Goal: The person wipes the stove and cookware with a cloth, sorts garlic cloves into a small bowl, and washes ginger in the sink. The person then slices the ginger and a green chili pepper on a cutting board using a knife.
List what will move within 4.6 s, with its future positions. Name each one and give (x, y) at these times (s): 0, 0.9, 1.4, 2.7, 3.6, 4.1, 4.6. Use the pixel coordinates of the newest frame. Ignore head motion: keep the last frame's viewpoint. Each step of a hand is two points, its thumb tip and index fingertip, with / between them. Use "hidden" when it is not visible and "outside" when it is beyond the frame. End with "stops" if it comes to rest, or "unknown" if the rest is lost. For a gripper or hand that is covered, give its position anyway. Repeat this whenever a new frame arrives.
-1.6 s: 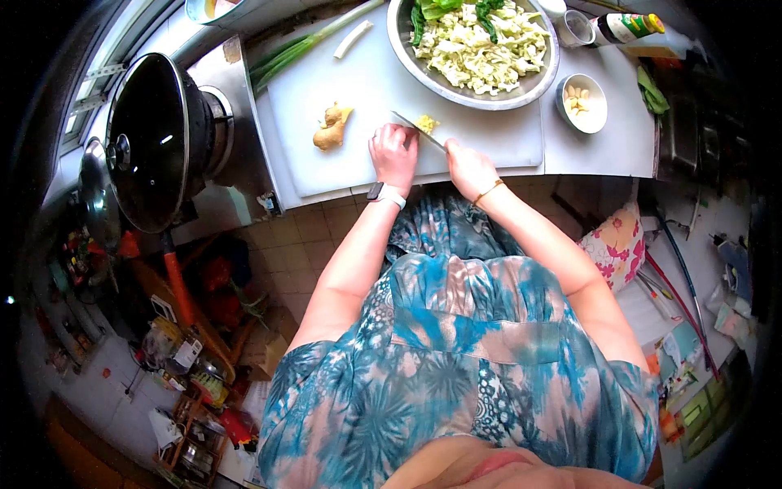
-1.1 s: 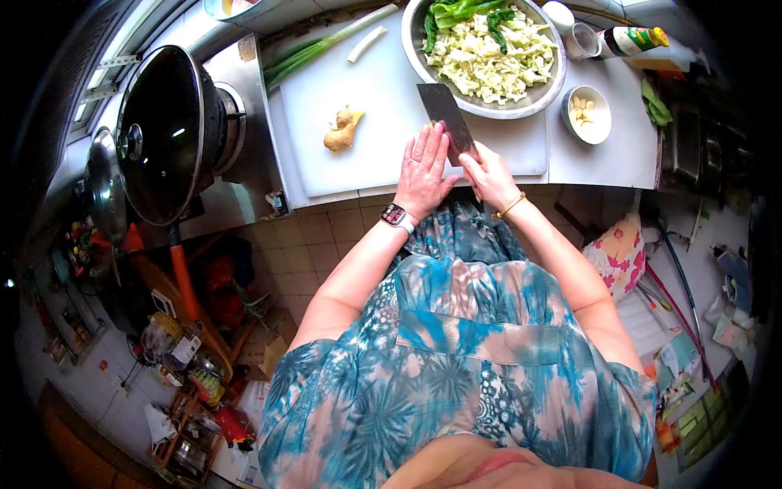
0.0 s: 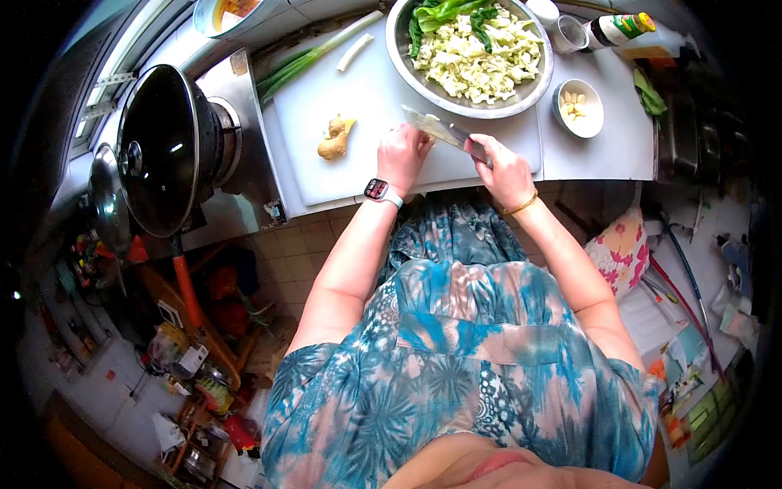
steel cleaver knife: (445, 131) (433, 129) (473, 130) (479, 138) (456, 141) (440, 177) (443, 132)
long green chili pepper: (450, 11) (450, 11) (450, 11) (450, 11) (317, 62) (325, 154) (359, 161)
small pile of chopped ginger: (429, 134) (434, 136) (437, 137) (381, 150) (381, 150) (381, 150) (400, 139)
left hand: (427, 141)/(426, 137) (381, 121)/(416, 121) (431, 139)/(436, 128) (411, 68)/(403, 53) (314, 81)/(310, 72) (327, 174)/(322, 161) (354, 178)/(350, 167)
right hand: (482, 157)/(476, 139) (456, 151)/(458, 155) (495, 159)/(493, 153) (515, 163)/(508, 148) (489, 157)/(481, 144) (475, 180)/(467, 172) (476, 148)/(472, 138)

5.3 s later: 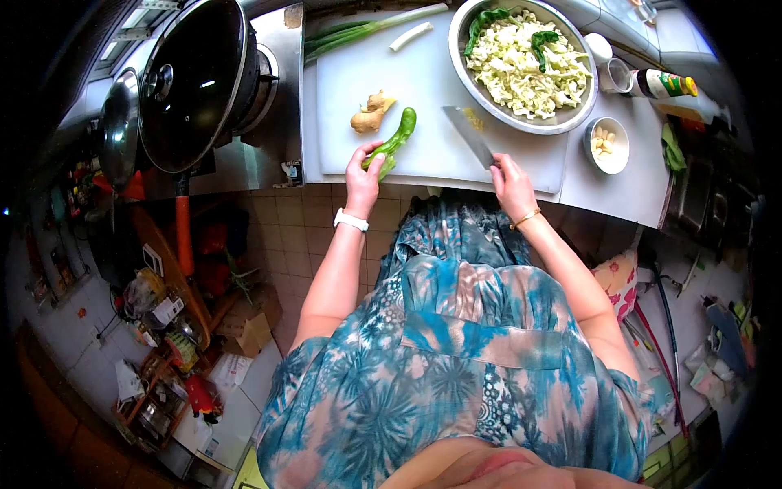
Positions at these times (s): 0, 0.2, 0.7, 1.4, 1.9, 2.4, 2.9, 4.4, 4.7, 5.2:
steel cleaver knife: (473, 139) (486, 139) (495, 141) (491, 140) (479, 143) (464, 140) (457, 143) (467, 131) (486, 150) (517, 158)
long green chili pepper: (395, 141) (414, 140) (425, 129) (416, 131) (435, 132) (424, 140) (420, 140) (423, 141) (430, 136) (430, 136)
left hand: (383, 154)/(383, 144) (392, 144)/(396, 137) (426, 141)/(424, 125) (417, 144)/(417, 130) (432, 142)/(436, 133) (430, 157)/(438, 148) (429, 158)/(436, 150) (429, 153)/(434, 144) (422, 129)/(414, 122) (415, 119)/(411, 118)
right hand: (498, 166)/(500, 157) (508, 165)/(509, 156) (518, 169)/(517, 157) (518, 165)/(512, 152) (508, 171)/(500, 158) (511, 162)/(500, 152) (507, 162)/(499, 154) (493, 155)/(492, 147) (521, 179)/(515, 160) (480, 167)/(476, 143)

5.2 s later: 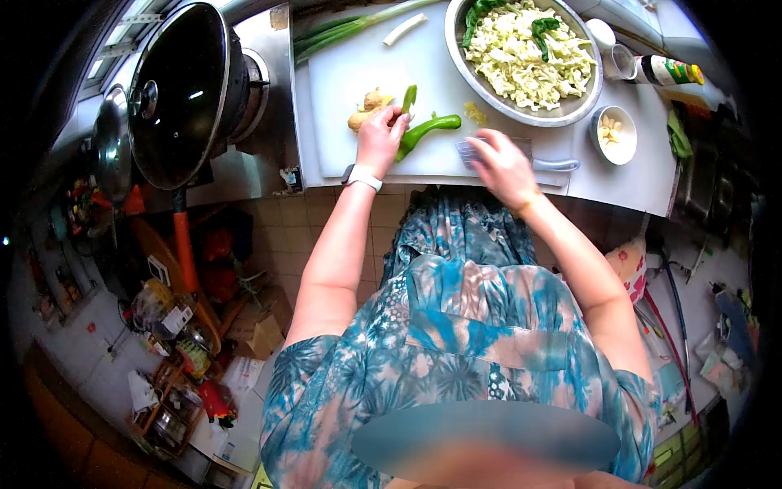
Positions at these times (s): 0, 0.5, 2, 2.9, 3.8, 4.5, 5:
steel cleaver knife: (513, 155) (513, 155) (513, 155) (513, 155) (373, 137) (298, 118) (298, 115)
long green chili pepper: (424, 128) (405, 136) (378, 118) (320, 120) (348, 133) (342, 133) (336, 135)
thin green chili strip: (408, 99) (419, 96) (575, 242) hidden hidden hidden hidden
left hand: (410, 117)/(406, 115) (408, 143)/(398, 125) (362, 130)/(369, 121) (316, 136)/(305, 123) (369, 143)/(376, 133) stops
right hand: (479, 162)/(473, 138) (410, 118)/(417, 118) (575, 254)/(575, 251) (598, 239)/(600, 238) (483, 168)/(469, 148) (427, 153)/(419, 144) (416, 140)/(406, 131)

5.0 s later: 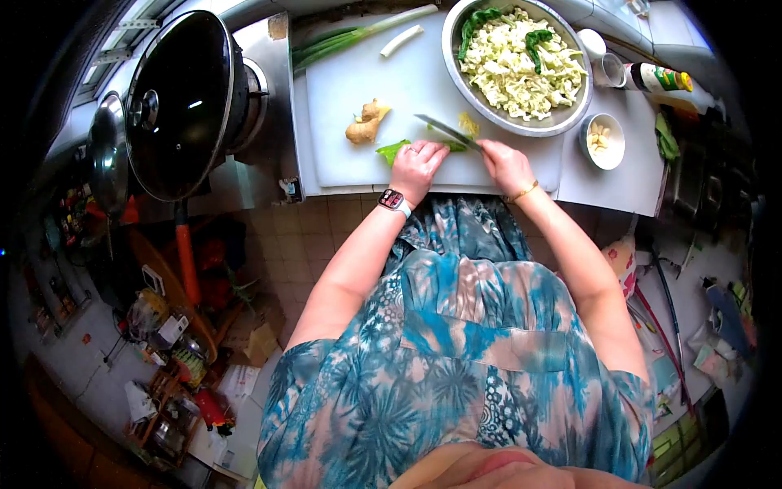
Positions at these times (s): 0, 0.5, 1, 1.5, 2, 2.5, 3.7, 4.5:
steel cleaver knife: (452, 133) (458, 155) (446, 141) (443, 166) (428, 155) (438, 156) (431, 157) (453, 157)
long green chili pepper: (418, 148) (406, 147) (401, 150) (394, 151) (394, 151) (412, 153) (410, 153) (412, 166)
green chili slices: hidden (448, 149) (448, 149) (448, 149) (448, 149) (449, 145) (454, 130) (454, 130)
left hand: (438, 160)/(446, 148) (437, 161)/(442, 154) (438, 162)/(444, 154) (426, 163)/(431, 158) (430, 166)/(434, 160) (403, 165)/(408, 157) (403, 161)/(408, 155) (411, 142)/(402, 141)
right hand: (487, 153)/(478, 143) (498, 173)/(488, 163) (480, 156)/(476, 150) (485, 179)/(476, 169) (467, 166)/(463, 162) (476, 168)/(470, 159) (477, 170)/(473, 163) (469, 179)/(468, 177)

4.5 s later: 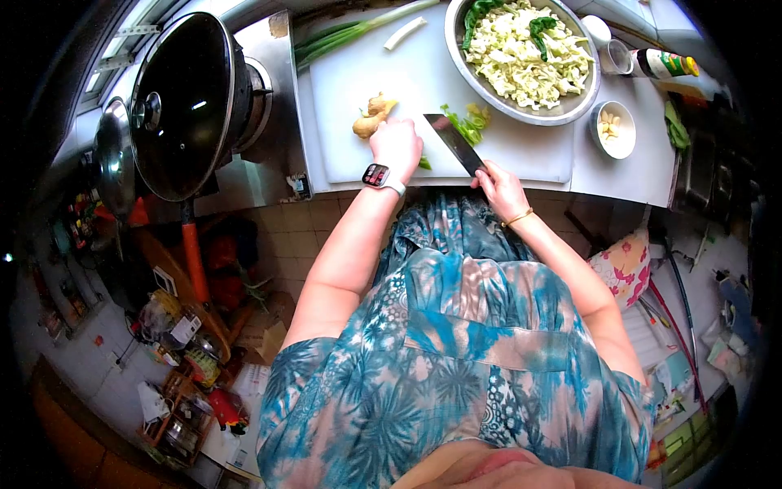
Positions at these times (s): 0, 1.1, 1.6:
steel cleaver knife: (458, 145) (479, 150) (483, 149)
left hand: (420, 137)/(410, 136) (417, 156)/(409, 146) (409, 136)/(400, 135)
right hand: (480, 172)/(479, 171) (499, 179)/(497, 176) (503, 180)/(501, 177)

